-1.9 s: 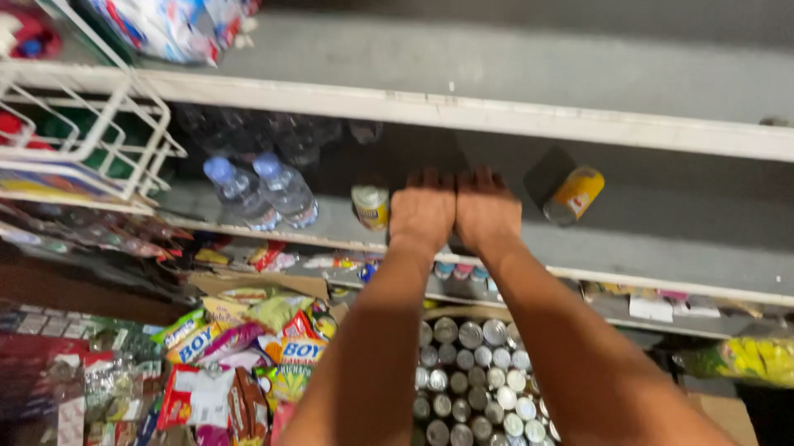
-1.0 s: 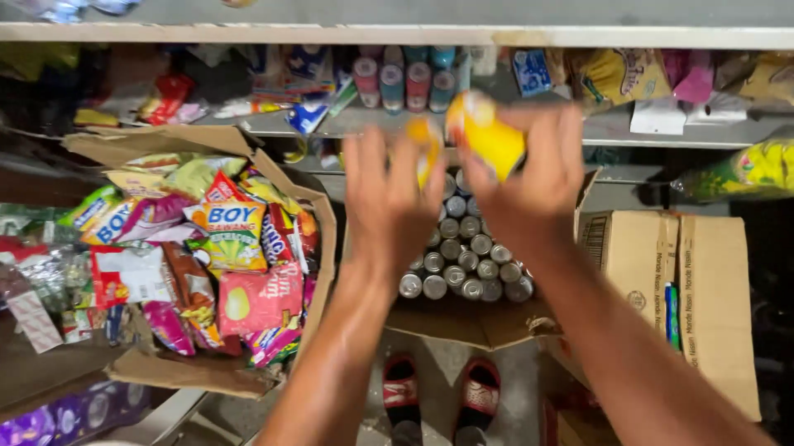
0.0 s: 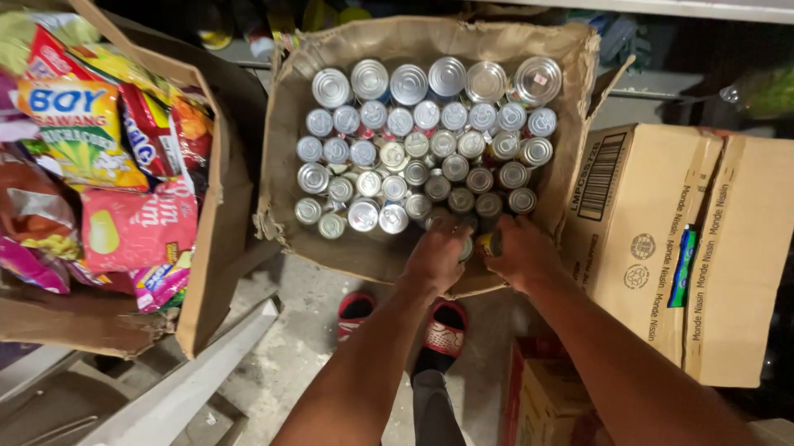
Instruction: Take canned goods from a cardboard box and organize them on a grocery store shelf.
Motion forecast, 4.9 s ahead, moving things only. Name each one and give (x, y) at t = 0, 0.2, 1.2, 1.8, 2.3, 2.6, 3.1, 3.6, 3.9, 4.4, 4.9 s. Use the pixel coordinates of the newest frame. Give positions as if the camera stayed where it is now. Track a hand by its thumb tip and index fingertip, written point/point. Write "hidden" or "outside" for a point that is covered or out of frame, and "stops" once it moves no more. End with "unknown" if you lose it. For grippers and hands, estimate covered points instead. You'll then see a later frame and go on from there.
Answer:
yellow drink can: (462, 245) (475, 245) (503, 220) (508, 230) (571, 220) stops
yellow drink can: (489, 243) (494, 242) (497, 226) (492, 229) (496, 233) (480, 221) stops
left hand: (461, 268)/(470, 229) (473, 263)/(483, 225) (454, 231)/(457, 212) (445, 243)/(455, 203) (453, 253)/(417, 222) (439, 251)/(402, 233) (447, 227)/(431, 201) (510, 44)/outside unknown
right hand: (488, 264)/(498, 225) (491, 258)/(506, 225) (488, 254)/(504, 214) (488, 253)/(499, 212) (479, 253)/(497, 229) (485, 252)/(507, 238) (530, 243)/(532, 225) (744, 10)/outside unknown

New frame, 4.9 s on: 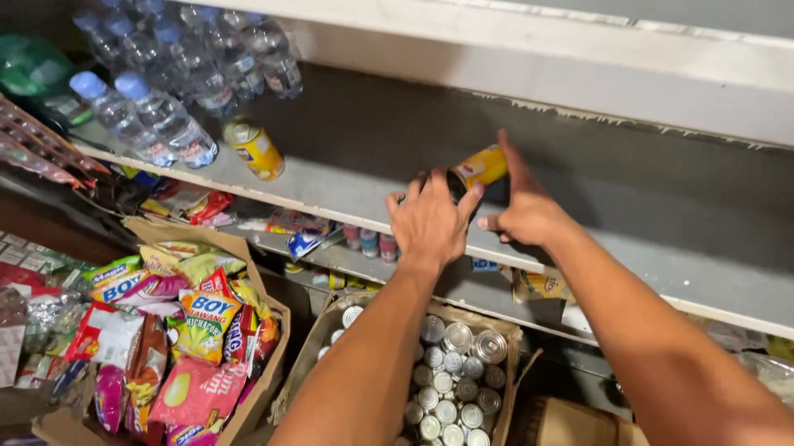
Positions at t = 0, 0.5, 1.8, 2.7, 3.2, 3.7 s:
yellow drink can: (479, 171) (488, 189) outside outside outside outside
left hand: (478, 189)/(440, 167) (455, 181)/(444, 182) outside outside outside outside
right hand: (482, 226)/(500, 133) (485, 213)/(506, 160) outside outside outside outside

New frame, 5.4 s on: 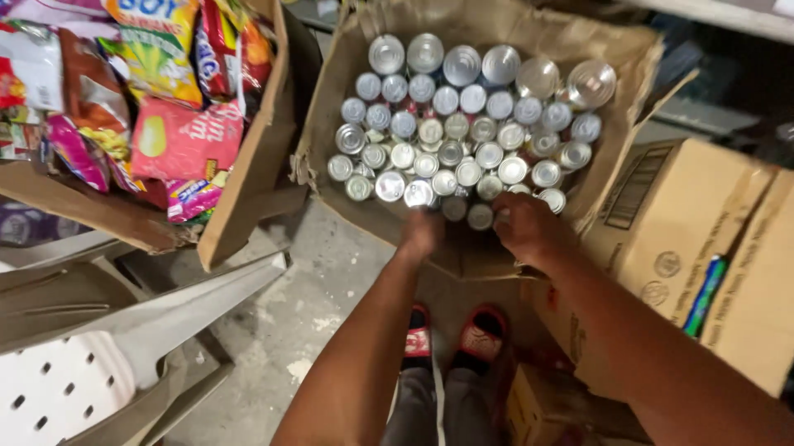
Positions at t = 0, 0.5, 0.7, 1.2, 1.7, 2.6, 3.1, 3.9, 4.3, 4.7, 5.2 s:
open cardboard box of cans: (469, 134) (469, 134) (469, 134) (469, 134) (456, 112) (443, 120) (448, 120) (448, 122) (448, 127) (441, 137) (452, 113)
left hand: (437, 219)/(436, 225) (460, 190)/(448, 188) (460, 192)/(451, 193) (452, 205)/(446, 197) (345, 142)/(362, 178) (362, 220)/(359, 238) (377, 206)/(388, 203) (381, 207)/(392, 209) (402, 220)/(403, 216) (397, 204)/(393, 216) (417, 186)/(424, 164)
right hand: (495, 230)/(495, 212) (477, 211)/(484, 191) (477, 214)/(482, 197) (480, 207)/(489, 195) (467, 181)/(466, 180) (462, 221)/(475, 239) (461, 236)/(452, 237) (466, 239)/(454, 246) (463, 225)/(444, 250) (446, 209)/(451, 201) (433, 205)/(450, 181)

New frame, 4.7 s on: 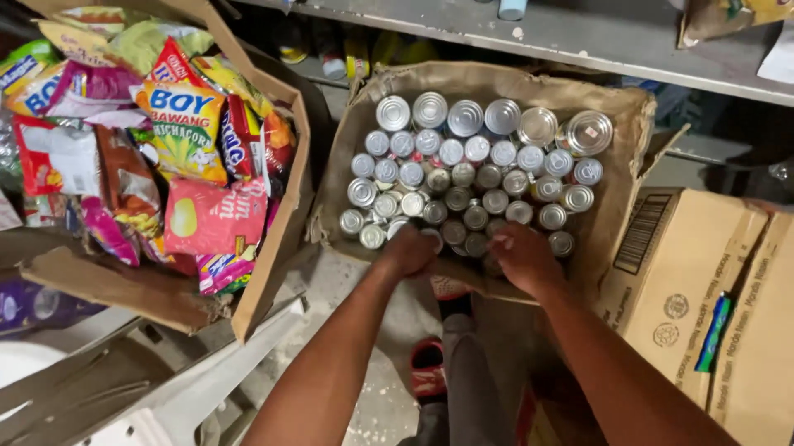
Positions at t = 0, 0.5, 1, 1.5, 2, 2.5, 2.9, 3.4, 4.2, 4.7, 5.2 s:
open cardboard box of cans: (481, 180) (478, 149) stops
left hand: (439, 243)/(435, 253) (457, 224)/(462, 203) (459, 223)/(467, 197) (412, 200)/(415, 184) (414, 194)/(419, 173) (392, 202)/(388, 185) (392, 177)/(394, 163) (397, 177)/(397, 176) (394, 176)/(393, 169) (394, 171)/(395, 166) (394, 178)/(396, 175)
right hand: (491, 248)/(494, 240) (476, 244)/(491, 220) (487, 242)/(484, 221) (484, 213)/(491, 198) (449, 209)/(447, 197) (444, 208)/(445, 194) (418, 183)/(432, 165) (413, 187)/(431, 170) (443, 189)/(451, 178) (413, 189)/(430, 169) (416, 186)/(429, 172)

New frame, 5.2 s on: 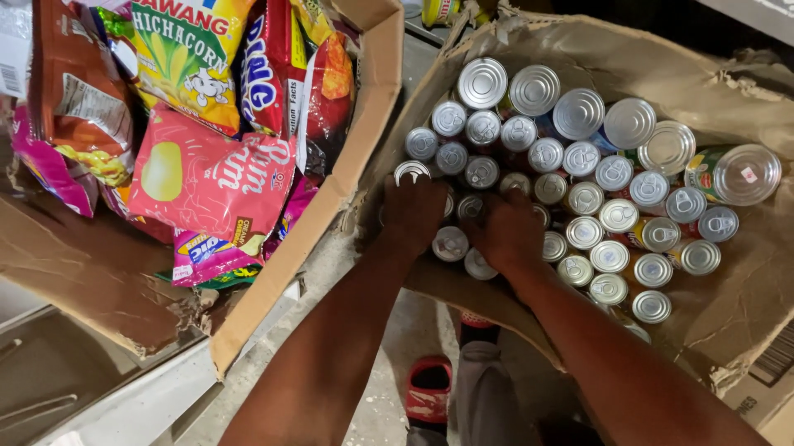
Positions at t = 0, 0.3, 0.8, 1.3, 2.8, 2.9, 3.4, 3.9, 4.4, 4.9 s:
left hand: (437, 201)/(439, 197) (437, 201)/(438, 190) (438, 198)/(437, 184) (431, 228)/(433, 195) (639, 337)/(594, 319) (728, 368)/(673, 341) unknown
right hand: (467, 222)/(486, 205) (465, 216)/(479, 199) (519, 205)/(520, 203) (553, 249)/(552, 249) (737, 396)/(722, 381) outside unknown

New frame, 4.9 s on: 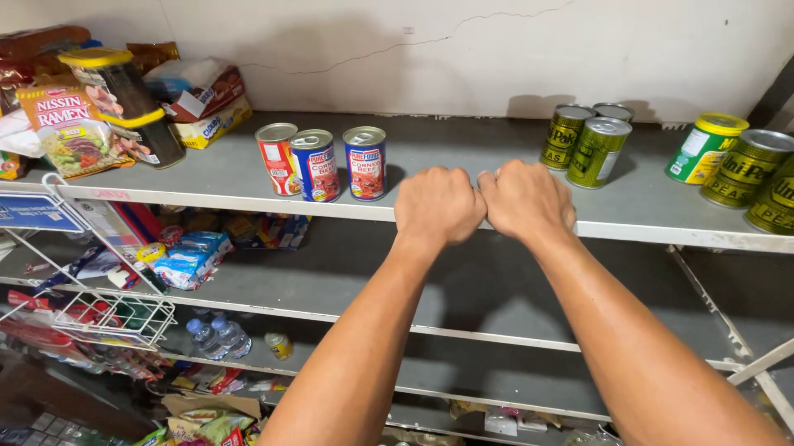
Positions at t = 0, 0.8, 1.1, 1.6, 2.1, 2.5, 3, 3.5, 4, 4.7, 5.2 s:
red and white can: (279, 159) (279, 159) (279, 159) (279, 159) (279, 159) (279, 159) (278, 191) (279, 199) (281, 191) hidden hidden
blue corned beef can: (316, 165) (316, 165) (316, 165) (316, 165) (316, 165) (316, 165) (275, 201) (305, 200) (319, 194) hidden hidden
left hand: (468, 189)/(456, 197) (473, 189)/(459, 197) (472, 192)/(459, 198) (472, 192)/(462, 198) (474, 200)/(468, 206) (343, 235)/(328, 236) (259, 200)/(232, 150) (253, 207)/(262, 186) (256, 203)/(257, 185) (142, 384)/(146, 381) (251, 408)/(249, 392)
right hand: (482, 175)/(497, 192) (488, 179)/(506, 186) (488, 184)/(504, 193) (489, 182)/(505, 191) (489, 190)/(509, 195) (474, 197)/(495, 207) (250, 196)/(280, 153) (285, 213)/(303, 168) (310, 210)/(315, 166) (297, 292)/(301, 290) (255, 407)/(266, 371)

